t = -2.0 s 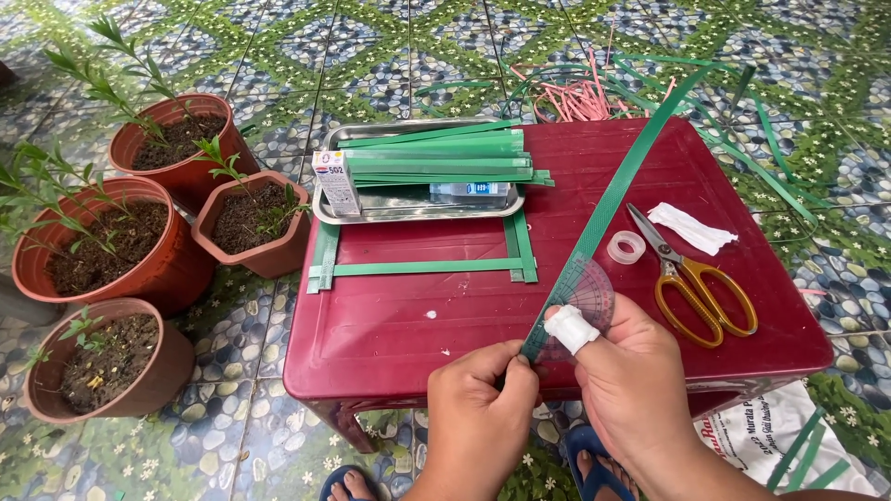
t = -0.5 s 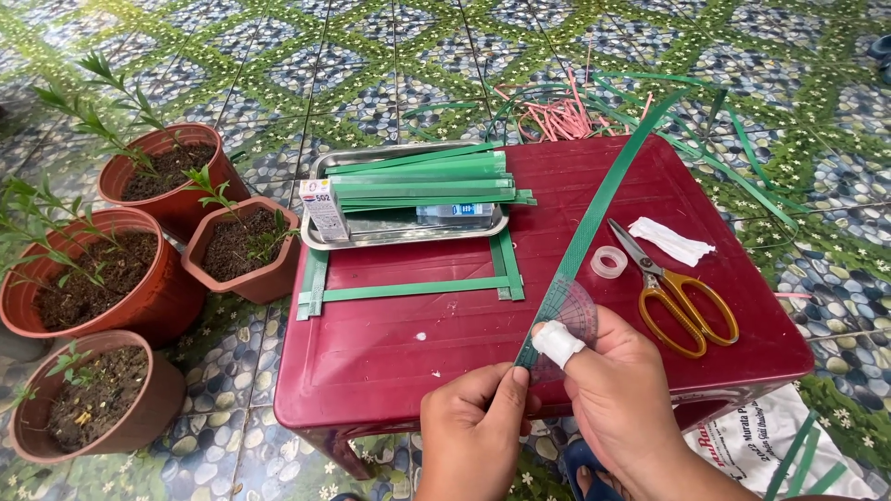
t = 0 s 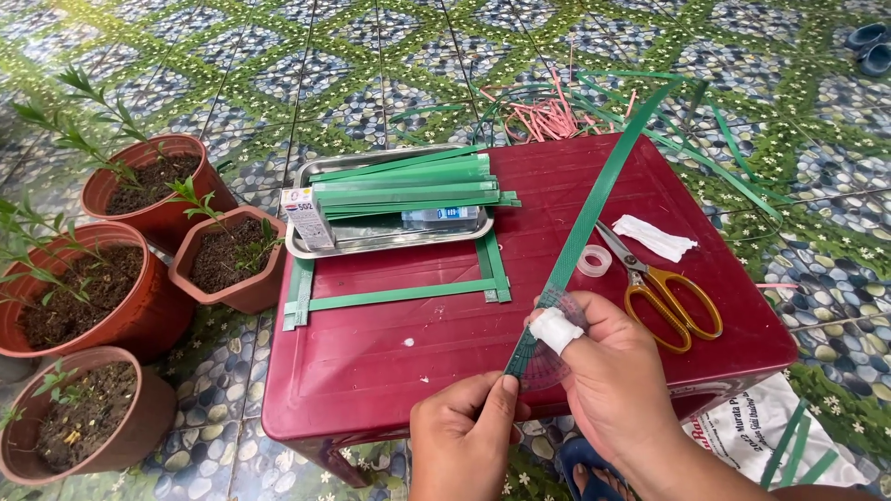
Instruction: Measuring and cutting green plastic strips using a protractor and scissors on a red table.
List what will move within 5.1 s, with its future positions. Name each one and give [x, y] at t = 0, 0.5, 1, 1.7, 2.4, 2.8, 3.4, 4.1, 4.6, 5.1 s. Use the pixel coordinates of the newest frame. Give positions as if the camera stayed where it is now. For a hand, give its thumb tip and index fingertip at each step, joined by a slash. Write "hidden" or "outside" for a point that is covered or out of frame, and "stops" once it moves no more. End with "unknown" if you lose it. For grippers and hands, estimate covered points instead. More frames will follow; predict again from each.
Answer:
long green plastic strip: [590, 212] [593, 207] [592, 204] [587, 215] [550, 210] [545, 213] [549, 210] [545, 212] [604, 227] [603, 230]
clear plastic protractor: [551, 334] [552, 332] [550, 332] [551, 335] [543, 351] [542, 352] [537, 358] [558, 371] [568, 312] [560, 322]
left hand: [509, 378]/[527, 388] [510, 380]/[525, 387] [508, 381]/[525, 389] [512, 381]/[529, 390] [507, 329]/[532, 313] [509, 338]/[540, 324] [504, 339]/[537, 320] [484, 341]/[519, 338] [498, 374]/[528, 392] [492, 378]/[521, 389]
right hand: [537, 322]/[545, 302] [535, 323]/[543, 285] [537, 324]/[541, 285] [536, 320]/[542, 287] [517, 355]/[512, 345] [517, 362]/[512, 350] [509, 365]/[506, 346] [562, 336]/[564, 334] [542, 322]/[550, 299] [531, 337]/[534, 302]

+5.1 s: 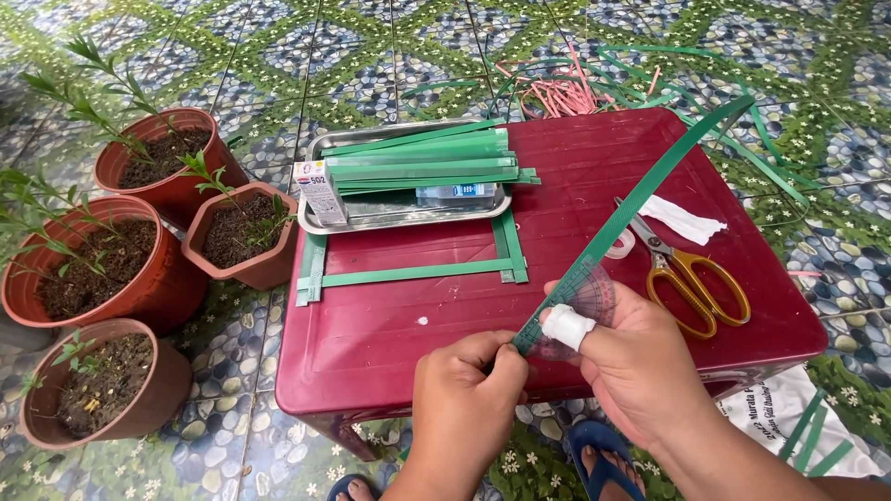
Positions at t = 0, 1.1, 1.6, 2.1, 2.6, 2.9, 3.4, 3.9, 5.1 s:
long green plastic strip: [629, 207] [641, 201] [642, 203] [640, 202] [643, 201] [641, 200] [648, 198] [644, 198] [657, 189]
clear plastic protractor: [579, 303] [583, 304] [586, 305] [585, 309] [584, 306] [583, 308] [571, 316] [568, 322] [573, 327]
right hand: [548, 318]/[552, 282] [548, 322]/[551, 287] [549, 319]/[553, 285] [542, 320]/[550, 290] [546, 319]/[550, 288] [544, 319]/[548, 288] [558, 301]/[553, 282] [567, 296]/[556, 272] [567, 300]/[563, 279]

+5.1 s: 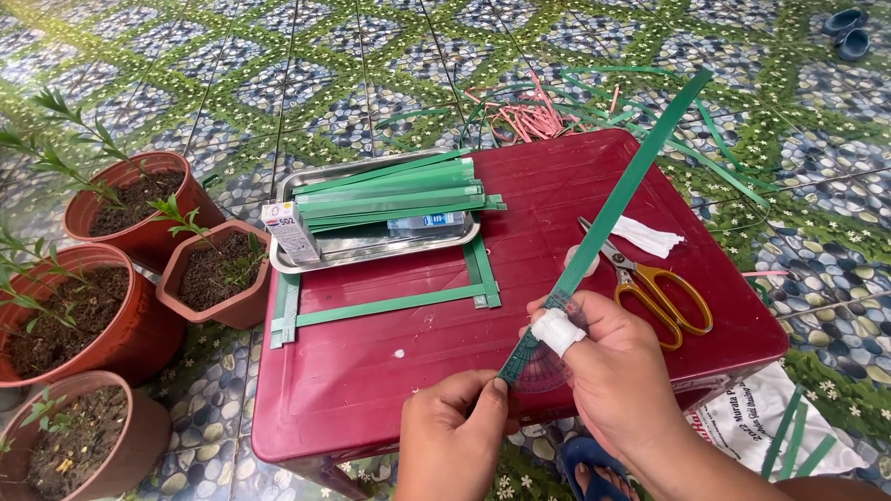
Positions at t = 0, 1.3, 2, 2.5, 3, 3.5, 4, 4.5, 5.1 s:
long green plastic strip: [610, 213] [541, 213] [521, 216] [523, 220] [520, 222] stops
clear plastic protractor: [544, 351] [518, 382] [520, 380] [527, 365] [522, 367] stops
left hand: [497, 383]/[523, 391] [497, 354]/[518, 332] [485, 351]/[510, 333] [486, 353]/[496, 364] [480, 353]/[507, 335] stops
right hand: [537, 324]/[531, 303] [501, 378]/[497, 384] [501, 376]/[504, 377] [511, 362]/[516, 360] [501, 377]/[488, 377] [498, 379]/[486, 384] stops

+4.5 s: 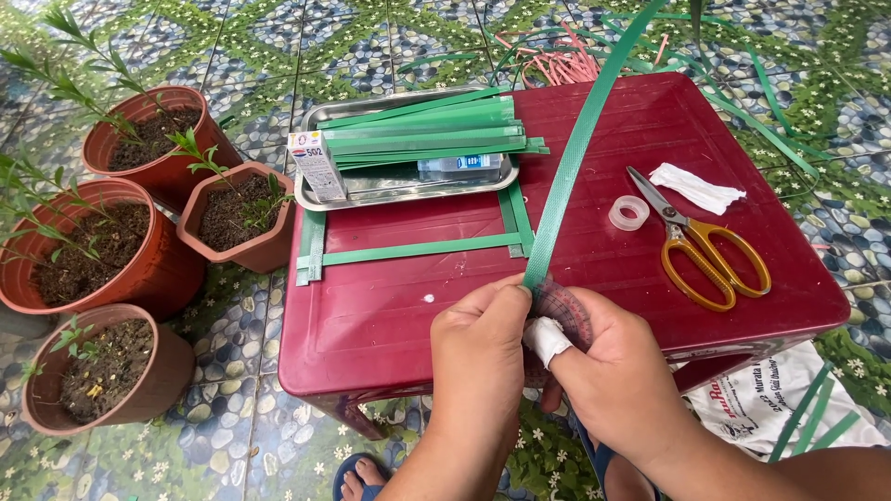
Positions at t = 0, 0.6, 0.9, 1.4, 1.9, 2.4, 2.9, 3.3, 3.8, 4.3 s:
long green plastic strip: [572, 160] [572, 158] [573, 156] [571, 157] [571, 158] [583, 157] [610, 223] [604, 237] [597, 251] [590, 225]
clear plastic protractor: [561, 316] [561, 315] [560, 314] [559, 314] [558, 315] [585, 303] [692, 264] [603, 269] stops
yellow-handled scissors: [695, 237] [695, 237] [695, 237] [695, 237] [695, 237] [695, 237] [695, 237] [695, 237] [698, 241] [773, 351]
left hand: [528, 291]/[558, 278] [525, 293]/[554, 282] [526, 293]/[552, 284] [527, 294]/[553, 284] [525, 292]/[551, 283] [509, 291]/[531, 292] [475, 325]/[484, 348] [468, 330]/[474, 354] [463, 341]/[477, 353] [451, 324]/[471, 331]
right hand: [537, 329]/[522, 335] [536, 326]/[522, 334] [534, 325]/[523, 336] [534, 324]/[521, 335] [534, 329]/[518, 332] [575, 308]/[564, 304] [683, 264]/[675, 253] [681, 245]/[681, 223] [707, 261]/[725, 275] [839, 352]/[840, 351]

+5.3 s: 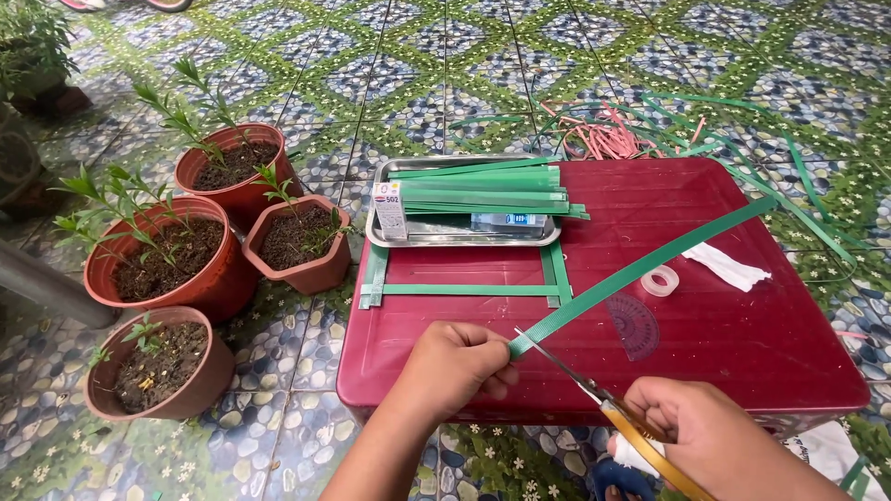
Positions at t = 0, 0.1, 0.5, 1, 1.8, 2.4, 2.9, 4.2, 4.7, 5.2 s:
long green plastic strip: [624, 277] [623, 277] [623, 279] [629, 275] [621, 269] [623, 269] [624, 270] [644, 296] [646, 290] [643, 284]
yellow-handled scissors: [613, 408] [610, 407] [591, 410] [580, 415] [584, 416] [585, 418] [592, 412] [595, 421] stops
left hand: [502, 353]/[516, 361] [502, 354]/[513, 365] [502, 349]/[517, 366] [504, 353]/[510, 377] [505, 353]/[507, 378] [508, 352]/[515, 379] [509, 346]/[522, 371] [538, 372]/[548, 398] stops
right hand: [605, 452]/[628, 443] [607, 456]/[623, 442] [592, 458]/[600, 451] [566, 455]/[594, 463] [615, 467]/[609, 469] [617, 470]/[612, 471] [588, 459]/[601, 464] [628, 477]/[590, 460] [612, 465]/[595, 463] [582, 459]/[598, 467]

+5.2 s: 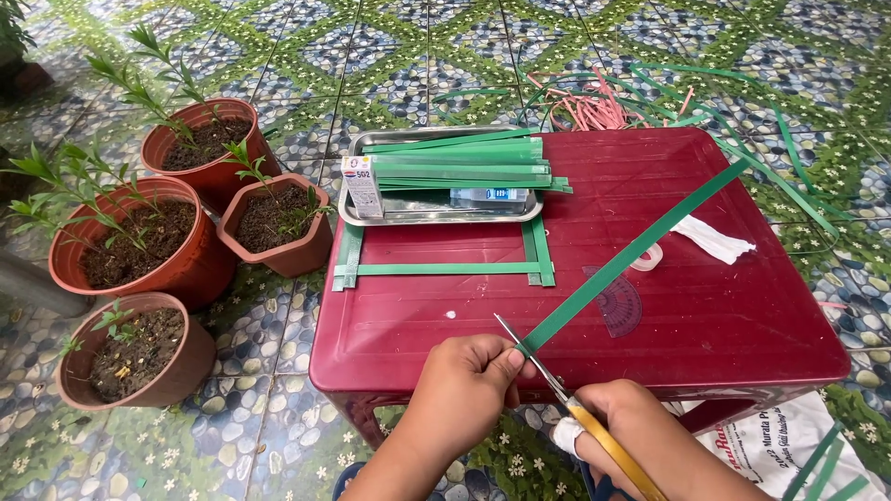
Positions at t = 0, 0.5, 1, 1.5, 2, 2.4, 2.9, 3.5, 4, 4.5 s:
right hand: [564, 438]/[579, 445] [584, 446]/[584, 458] [586, 445]/[581, 453] [572, 445]/[587, 455] [591, 446]/[577, 455] [560, 439]/[592, 456] [578, 448]/[578, 455] [565, 445]/[577, 454] [561, 441]/[584, 448] [558, 440]/[582, 455]

